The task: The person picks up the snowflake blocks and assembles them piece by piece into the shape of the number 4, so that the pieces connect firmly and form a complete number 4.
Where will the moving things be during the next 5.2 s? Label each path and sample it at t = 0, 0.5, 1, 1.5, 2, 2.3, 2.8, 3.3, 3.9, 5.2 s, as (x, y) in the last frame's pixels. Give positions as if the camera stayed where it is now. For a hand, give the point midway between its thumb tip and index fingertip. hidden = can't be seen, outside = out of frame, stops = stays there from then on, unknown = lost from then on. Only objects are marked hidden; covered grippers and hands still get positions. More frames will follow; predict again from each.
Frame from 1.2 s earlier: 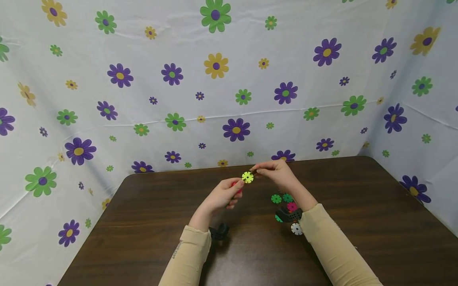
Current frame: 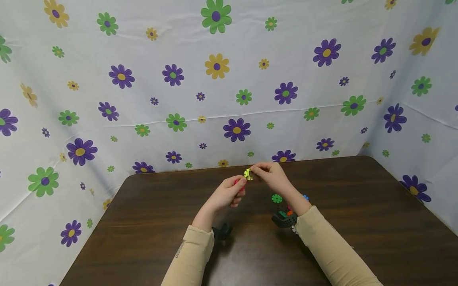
snowflake block chain (green, pink, yellow): (243, 180) (244, 181) (243, 180) (242, 179) (243, 180) (243, 180) (243, 180) (238, 183) (232, 180) (231, 179)
dark brown snowflake block: (252, 169) (256, 163) (255, 165) (254, 164) (254, 165) (254, 166) (254, 167) (249, 162) (241, 158) (241, 158)
left hand: (247, 184) (247, 183) (244, 183) (243, 182) (241, 183) (242, 183) (241, 184) (241, 180) (235, 175) (236, 174)
right hand: (251, 170) (258, 162) (255, 165) (255, 165) (254, 166) (254, 167) (254, 168) (260, 164) (280, 190) (282, 187)

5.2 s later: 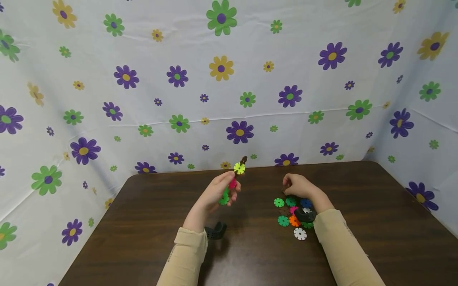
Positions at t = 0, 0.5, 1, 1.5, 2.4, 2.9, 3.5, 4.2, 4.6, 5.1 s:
snowflake block chain (green, pink, yellow): (233, 182) (237, 185) (242, 189) (245, 191) (245, 191) (246, 188) (241, 201) (233, 189) (238, 161) (231, 155)
dark brown snowflake block: (244, 160) (248, 164) (255, 171) (258, 173) (259, 173) (258, 174) (262, 191) (253, 190) (255, 173) (242, 172)
light brown snowflake block: (286, 191) (278, 164) (270, 164) (265, 166) (264, 167) (262, 169) (269, 188) (261, 192) (261, 178) (246, 178)
left hand: (239, 177) (242, 182) (247, 188) (249, 191) (250, 191) (250, 192) (248, 196) (219, 168) (212, 160) (226, 160)
right hand: (285, 191) (279, 163) (272, 161) (267, 162) (265, 164) (263, 165) (267, 187) (259, 193) (260, 177) (247, 178)

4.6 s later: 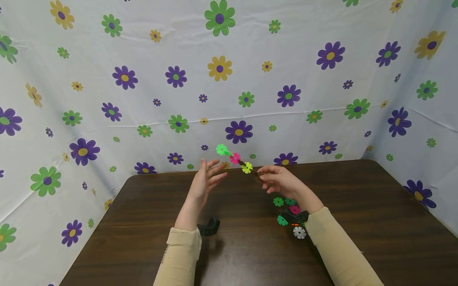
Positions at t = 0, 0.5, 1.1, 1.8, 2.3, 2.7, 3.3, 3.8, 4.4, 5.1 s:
snowflake block chain (green, pink, yellow): (238, 160) (230, 155) (226, 161) (225, 159) (218, 157) stops
dark brown snowflake block: (254, 172) (241, 171) hidden hidden hidden hidden hidden hidden hidden hidden
light brown snowflake block: (260, 177) (246, 178) hidden hidden hidden hidden hidden hidden hidden hidden
green snowflake block: (278, 202) (278, 202) (278, 202) (278, 202) (278, 202) (276, 201) (274, 199) (275, 201) (271, 191) (231, 183)
left hand: (211, 160) (225, 160) (231, 165) (228, 166) (221, 164) stops
right hand: (259, 177) (247, 178) (233, 191) (262, 185) (277, 201) (277, 203) (274, 200) (276, 202) (272, 192) (234, 179)

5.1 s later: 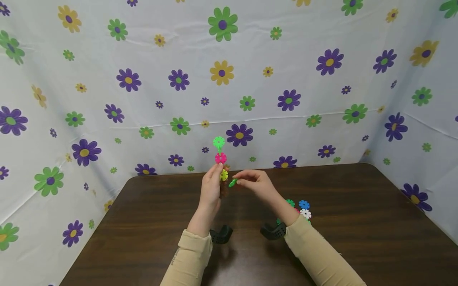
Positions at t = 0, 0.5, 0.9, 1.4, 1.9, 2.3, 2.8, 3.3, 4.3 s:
blue snowflake block: hidden hidden hidden hidden hidden hidden (304, 205) (304, 205) (292, 197)
right hand: (235, 180) (232, 183) (230, 181) (228, 184) (228, 183) (244, 177) (295, 191) (308, 201) (293, 197)

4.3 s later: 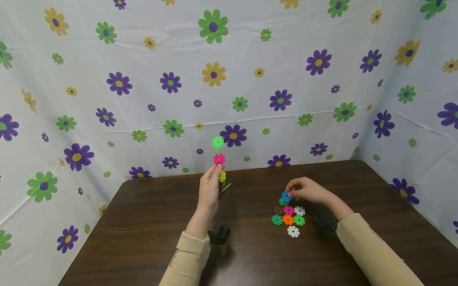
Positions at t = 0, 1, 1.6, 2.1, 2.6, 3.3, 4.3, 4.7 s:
blue snowflake block: (286, 195) (237, 179) (234, 182) stops
right hand: (287, 195) (240, 178) (237, 181) (235, 184) (234, 186) (233, 186) (279, 191) (285, 201)

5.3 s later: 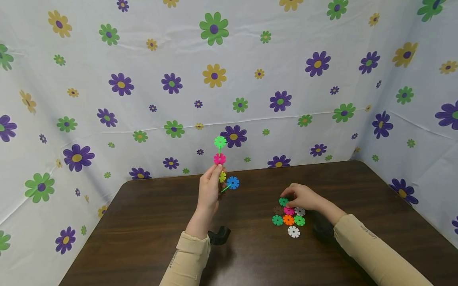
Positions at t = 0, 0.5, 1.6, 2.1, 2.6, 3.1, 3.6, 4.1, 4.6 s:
dark green snowflake block: (283, 202) (279, 198) (245, 177) (243, 179) (244, 180) (242, 177) stops
right hand: (285, 204) (280, 197) (247, 178) (245, 180) (245, 181) (247, 176) (288, 186) (301, 206) (298, 211)

